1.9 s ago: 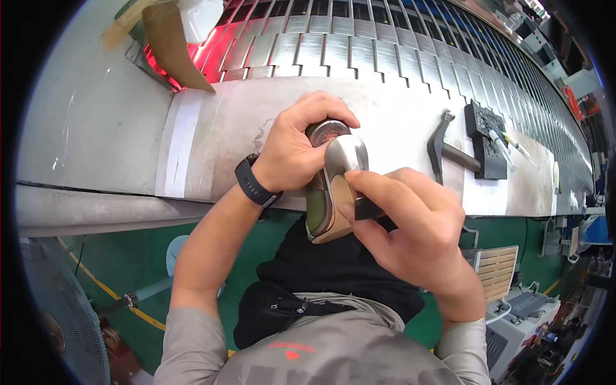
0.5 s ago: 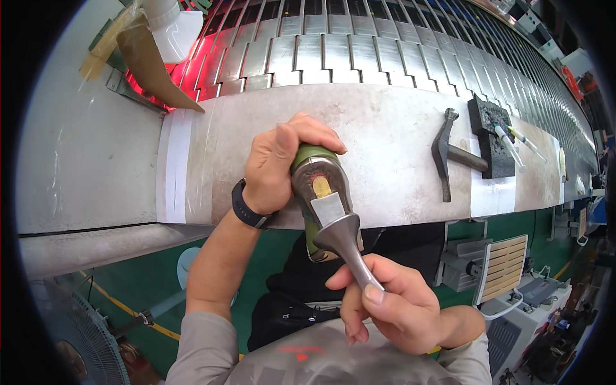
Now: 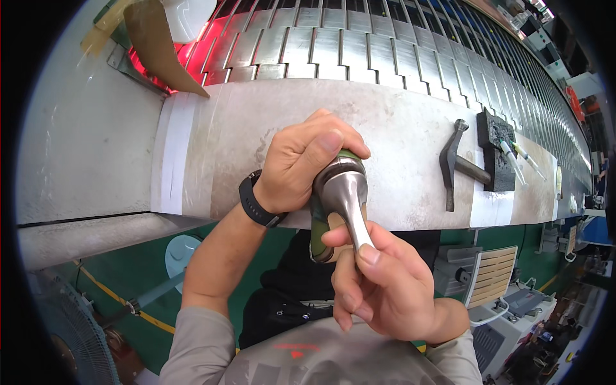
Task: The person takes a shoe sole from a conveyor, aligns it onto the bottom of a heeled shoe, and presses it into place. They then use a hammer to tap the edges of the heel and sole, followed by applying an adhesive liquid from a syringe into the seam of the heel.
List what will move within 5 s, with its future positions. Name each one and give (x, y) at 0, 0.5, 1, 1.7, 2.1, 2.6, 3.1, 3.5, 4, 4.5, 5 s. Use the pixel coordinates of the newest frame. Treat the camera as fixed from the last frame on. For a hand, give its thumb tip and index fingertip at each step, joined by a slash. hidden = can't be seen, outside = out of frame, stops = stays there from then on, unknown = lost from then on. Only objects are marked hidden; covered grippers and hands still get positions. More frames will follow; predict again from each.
shoe upper on green last: (324, 200) (322, 204) (329, 204) (339, 207) (343, 208) stops
tan sole with silver heel: (345, 210) (341, 207) (357, 219) (377, 239) (383, 243) (384, 254) (373, 272) (368, 275) (371, 278) (372, 276) (361, 280)
left hand: (334, 131)/(360, 153) (337, 133)/(360, 156) (338, 133)/(362, 153) (354, 126)/(373, 147) (356, 127)/(374, 147) (354, 128)/(373, 148) (343, 124)/(367, 147) (337, 124)/(363, 148) (340, 125)/(365, 146) (342, 121)/(367, 145) (330, 116)/(360, 139)
right hand: (363, 246)/(322, 232) (356, 238)/(317, 226) (373, 258)/(339, 237) (414, 276)/(369, 254) (419, 278)/(386, 279) (411, 282)/(381, 265) (363, 293)/(367, 279) (361, 293)/(365, 280) (359, 306)/(366, 290) (362, 306)/(366, 291) (363, 298)/(360, 287)

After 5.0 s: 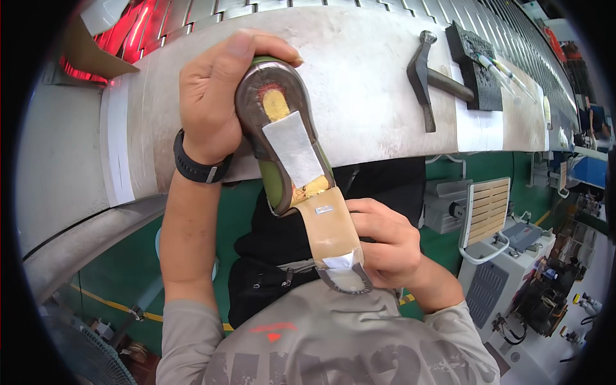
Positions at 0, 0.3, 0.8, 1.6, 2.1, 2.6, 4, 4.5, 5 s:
shoe upper on green last: (284, 138) (285, 137) (284, 135) (277, 134) (274, 119) (295, 137) (300, 126) (301, 136) (300, 128)
tan sole with silver heel: (331, 231) (322, 229) (310, 222) (299, 211) (293, 198) (332, 205) (375, 182) (373, 180) (368, 178)
left hand: (235, 34)/(289, 56) (228, 35)/(282, 53) (231, 31)/(283, 52) (218, 34)/(274, 52) (207, 25)/(266, 45) (242, 41)/(290, 63) (242, 31)/(288, 49) (254, 41)/(291, 57) (253, 37)/(289, 52)
right hand: (340, 253)/(330, 240) (343, 250)/(329, 234) (338, 253)/(327, 238) (327, 260)/(312, 231) (312, 246)/(301, 216) (352, 219)/(347, 194) (360, 208)/(376, 177) (362, 199)/(375, 173) (371, 187)/(388, 166)

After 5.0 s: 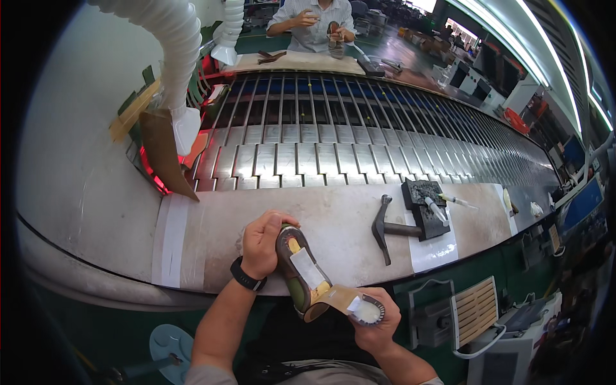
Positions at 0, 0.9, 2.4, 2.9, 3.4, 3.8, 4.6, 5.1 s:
shoe upper on green last: (299, 269) (300, 270) (305, 267) (292, 243) (290, 245) (289, 246) (304, 270) (294, 282)
tan sole with silver heel: (342, 299) (346, 300) (356, 262) (372, 264) (375, 265) (377, 266) (348, 266) (339, 303)
left hand: (276, 212)/(294, 222) (274, 212)/(294, 223) (309, 213)/(299, 211) (368, 259)/(363, 250) (372, 255)/(361, 250) (370, 258)/(361, 253) (319, 221)/(307, 202) (295, 252)/(301, 232)
right hand: (344, 305)/(354, 291) (341, 310)/(352, 291) (380, 260)/(374, 257) (383, 269)/(370, 268) (378, 273)/(366, 272) (383, 270)/(369, 267) (381, 282)/(370, 280) (363, 319)/(346, 313)

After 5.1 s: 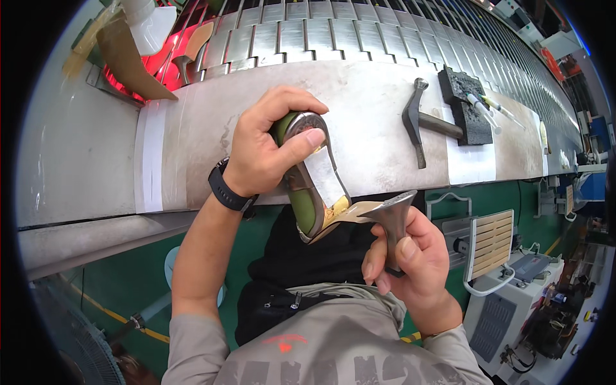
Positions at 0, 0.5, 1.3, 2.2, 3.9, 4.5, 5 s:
shoe upper on green last: (310, 178) (303, 181) (287, 171) (298, 168) (283, 164) (294, 146) (302, 126)
tan sole with silver heel: (371, 211) (340, 191) (312, 175) (328, 165) (306, 160) (311, 130) (318, 139)
left hand: (312, 137)/(319, 109) (303, 120)/(330, 118) (319, 213)/(327, 124) (325, 75)/(343, 90) (265, 72)/(301, 85) (267, 100)/(274, 77) (317, 184)/(294, 126)
right hand: (403, 238)/(378, 225) (381, 222)/(339, 201) (332, 197)/(308, 189) (344, 115)/(330, 140) (316, 183)/(324, 149) (279, 84)/(290, 75) (414, 121)/(352, 136)

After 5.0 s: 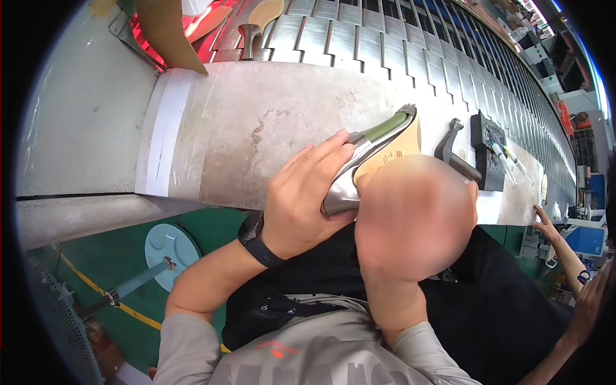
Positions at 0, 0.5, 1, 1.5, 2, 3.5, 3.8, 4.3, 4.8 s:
shoe upper on green last: (364, 146) (362, 143) (359, 142) (360, 144) (365, 137) (365, 157) (364, 157) (372, 160) (371, 168)
tan sole with silver heel: (377, 164) (376, 166) (373, 164) (375, 165) (376, 152) (376, 192) (376, 191) (381, 196) (383, 197)
left hand: (353, 202)/(353, 143) (357, 201)/(352, 146) (358, 194)/(348, 143) (360, 198)/(352, 146) (353, 187)/(356, 139) (368, 209)/(360, 161) (368, 209)/(360, 169) (379, 238)/(370, 167) (367, 203)/(367, 149)
right hand: (471, 175)/(426, 179) (471, 191)/(413, 219) (465, 193)/(411, 218) (459, 181)/(412, 212) (453, 133)/(422, 181) (369, 202)/(371, 145) (370, 206)/(372, 148) (379, 198)/(383, 143) (386, 199)/(385, 149)

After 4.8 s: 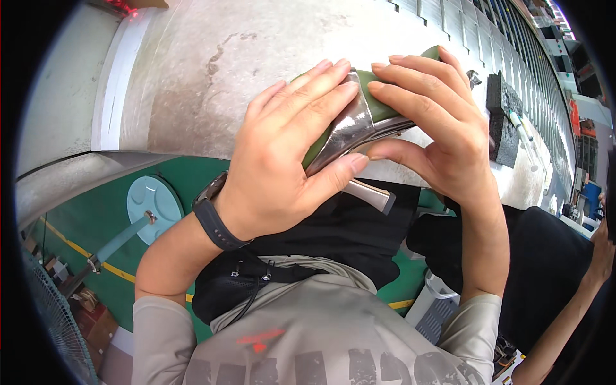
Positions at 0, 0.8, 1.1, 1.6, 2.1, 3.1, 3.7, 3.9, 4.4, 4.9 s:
shoe upper on green last: (356, 108) (358, 105) (375, 105) (377, 104) (376, 106) (374, 102) (392, 101) (388, 99) (391, 100) (397, 107)
tan sole with silver heel: (371, 149) (373, 140) (380, 140) (381, 140) (380, 141) (381, 136) (412, 125) (414, 112) (417, 105) (418, 112)
dark cobbler's hammer: (474, 80) (474, 80) (474, 80) (474, 80) (474, 80) (474, 80) (487, 142) (502, 131) (510, 116) (510, 118)
left hand: (348, 155)/(353, 81) (340, 138)/(352, 79) (349, 138)/(366, 71) (375, 149)/(383, 67) (371, 154)/(383, 70) (373, 130)/(386, 69) (418, 105)/(406, 58) (416, 109)/(399, 63) (418, 110)/(396, 71) (415, 115)/(406, 74)
right hand: (375, 153)/(379, 84) (374, 139)/(377, 86) (410, 130)/(428, 92) (405, 137)/(433, 125) (412, 138)/(437, 120) (455, 125)/(465, 94) (461, 120)/(466, 99) (491, 121)/(474, 100) (504, 101)/(473, 81) (480, 108)/(467, 85)

